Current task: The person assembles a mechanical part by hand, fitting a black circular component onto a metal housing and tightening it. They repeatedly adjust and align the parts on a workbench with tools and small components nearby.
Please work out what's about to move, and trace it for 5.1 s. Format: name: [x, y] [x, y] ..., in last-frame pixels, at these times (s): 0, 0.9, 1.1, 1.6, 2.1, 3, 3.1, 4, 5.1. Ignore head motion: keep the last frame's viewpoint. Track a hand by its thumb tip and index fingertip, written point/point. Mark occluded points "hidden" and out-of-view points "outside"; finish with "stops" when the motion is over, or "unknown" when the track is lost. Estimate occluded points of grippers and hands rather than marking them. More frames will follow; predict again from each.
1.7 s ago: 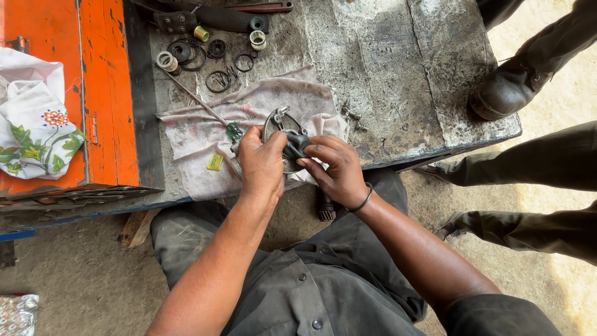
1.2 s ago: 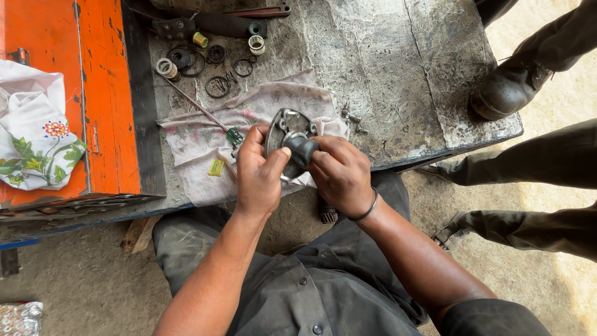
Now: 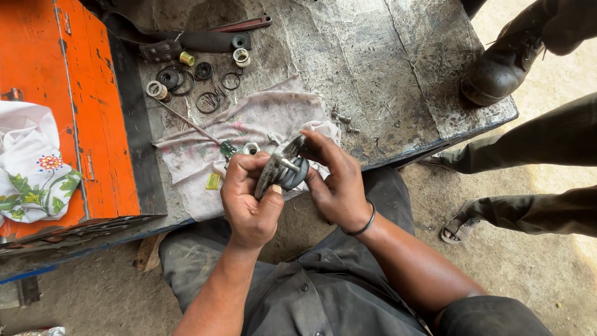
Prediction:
metal cover plate with black rubber boot: [285, 167] [293, 168] [294, 169] [298, 169] [293, 166] [281, 161] [280, 157] [282, 163] [269, 180]
left hand: [277, 187]/[267, 167] [287, 186]/[285, 167] [287, 186]/[284, 165] [290, 187]/[289, 170] [284, 185]/[280, 169] [266, 153]/[270, 150] [266, 156]/[270, 149] [267, 172]/[278, 168] [246, 172]/[250, 155]
right hand: [306, 169]/[304, 131] [312, 163]/[310, 141] [312, 163]/[312, 144] [313, 169]/[309, 147] [308, 174]/[303, 151] [297, 180]/[293, 159] [295, 178]/[293, 158] [279, 184]/[289, 153] [286, 203]/[283, 169]

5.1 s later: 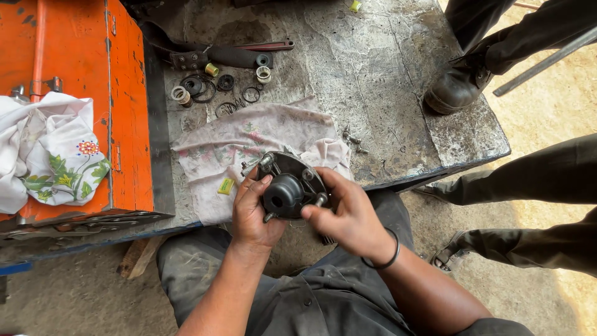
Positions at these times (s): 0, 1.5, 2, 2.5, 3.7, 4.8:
metal cover plate with black rubber boot: [289, 188] [307, 200] [309, 211] [312, 212] [310, 188] [313, 218]
left hand: [266, 178]/[270, 163] [295, 209]/[302, 185] [296, 216]/[307, 196] [299, 206]/[310, 190] [300, 199]/[304, 166] [303, 218]/[304, 195]
right hand: [307, 211]/[305, 178] [323, 198]/[323, 197] [324, 209]/[329, 207] [317, 196]/[316, 194] [323, 204]/[317, 171] [309, 256]/[319, 187]

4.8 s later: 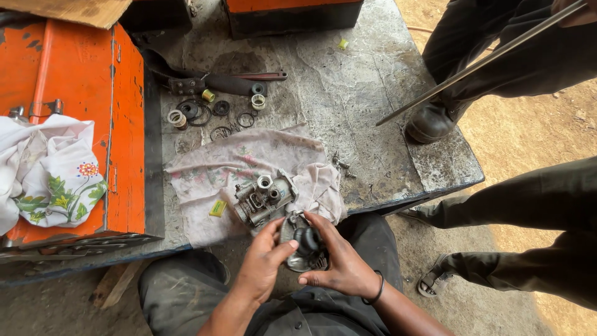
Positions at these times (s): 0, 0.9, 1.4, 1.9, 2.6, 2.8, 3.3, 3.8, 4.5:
metal cover plate with black rubber boot: [304, 242] [321, 190] [337, 190] [322, 185] [322, 185] [323, 180] [316, 180] [309, 185] [307, 188]
silver metal valve housing: [263, 198] [273, 196] [273, 191] [269, 197] [269, 196] [268, 196] [269, 196] [271, 192] [263, 199]
left hand: [295, 242]/[295, 218] [272, 215]/[251, 181] [280, 216]/[248, 159] [269, 232]/[234, 185] [270, 226]/[238, 185] [269, 226]/[238, 185] [271, 224]/[236, 184] [274, 217]/[247, 172] [261, 225]/[242, 185]
right hand: [300, 280]/[310, 211] [314, 214]/[327, 172] [331, 205]/[338, 176] [330, 184]/[318, 173] [331, 194]/[324, 167] [317, 202]/[327, 164] [306, 203]/[319, 166] [305, 206]/[310, 167] [314, 202]/[305, 171]

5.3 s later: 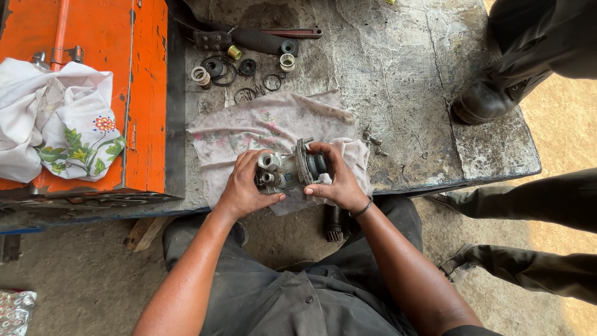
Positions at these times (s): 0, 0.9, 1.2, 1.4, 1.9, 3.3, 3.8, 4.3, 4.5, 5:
metal cover plate with black rubber boot: [310, 164] [307, 158] [308, 160] [307, 160] [305, 160] [309, 163] [321, 158] [321, 157] [317, 160] [310, 161]
left hand: [283, 200]/[271, 152] [285, 195]/[264, 143] [286, 195]/[265, 142] [285, 195]/[265, 143] [281, 195]/[267, 148] [283, 196]/[269, 147] [285, 196]/[267, 144] [292, 195]/[272, 138] stops
right hand: [306, 193]/[313, 146] [319, 164]/[308, 143] [318, 167]/[307, 144] [319, 164]/[308, 144] [313, 169]/[304, 145] [321, 177]/[302, 142] [321, 170]/[314, 133] [325, 173]/[319, 130] [314, 185]/[310, 135] [309, 190]/[311, 130]

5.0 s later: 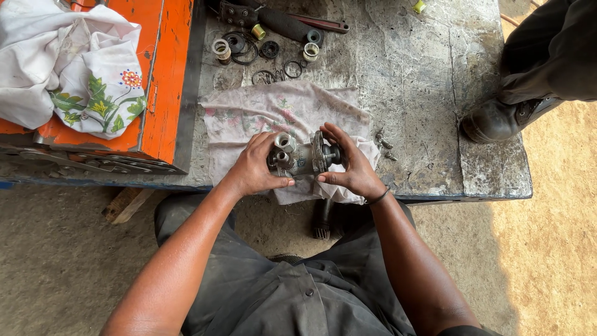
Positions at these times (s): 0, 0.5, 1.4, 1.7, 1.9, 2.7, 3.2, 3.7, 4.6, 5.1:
metal cover plate with black rubber boot: [323, 154] [327, 155] [335, 151] [335, 151] [336, 151] [332, 144] [317, 124] [312, 109] [300, 126] [299, 126]
silver metal valve housing: [292, 157] [295, 158] [309, 154] [308, 153] [309, 155] [309, 157] [302, 151] [298, 147] [299, 166] [301, 167]
left hand: [297, 187]/[288, 127] [298, 187]/[289, 128] [309, 182]/[297, 125] [310, 181]/[292, 129] [311, 183]/[291, 134] [322, 179]/[291, 146] [322, 169]/[282, 146] [320, 161]/[279, 141] [314, 160]/[291, 84] [318, 155]/[293, 108]
right hand: [318, 182]/[327, 124] [321, 183]/[326, 128] [329, 178]/[329, 128] [329, 177]/[330, 129] [331, 178]/[329, 130] [338, 171]/[323, 130] [325, 147]/[306, 120] [320, 142]/[295, 115] [309, 159]/[283, 134] [294, 185]/[318, 143]

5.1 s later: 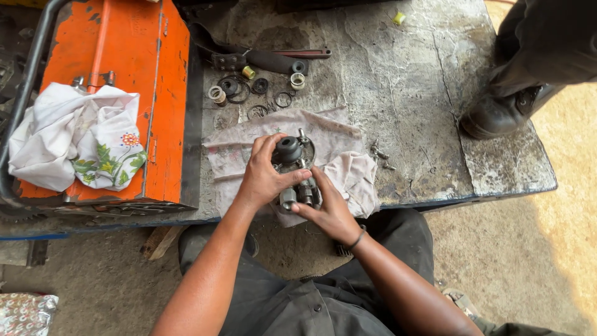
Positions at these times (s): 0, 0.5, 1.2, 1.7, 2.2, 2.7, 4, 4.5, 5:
metal cover plate with black rubber boot: [291, 151] [278, 150] [257, 145] [264, 152] [266, 150] [268, 153] [307, 165] [299, 157] [257, 144]
silver metal valve housing: [299, 189] [295, 183] [286, 176] [288, 177] [288, 177] [286, 174] [324, 190] [318, 187] [304, 177]
left hand: [311, 176]/[284, 135] [291, 173]/[272, 140] [265, 155]/[262, 134] [276, 157]/[266, 138] [285, 161]/[267, 136] [261, 127]/[269, 133] [300, 173]/[284, 139] [307, 184]/[299, 135] [245, 132]/[265, 130]
right hand: [294, 207]/[314, 164] [300, 188]/[302, 160] [298, 185]/[296, 162] [295, 183]/[293, 160] [294, 181]/[293, 159] [295, 179]/[294, 158] [334, 190]/[330, 172] [331, 188]/[326, 168] [325, 188]/[318, 167]

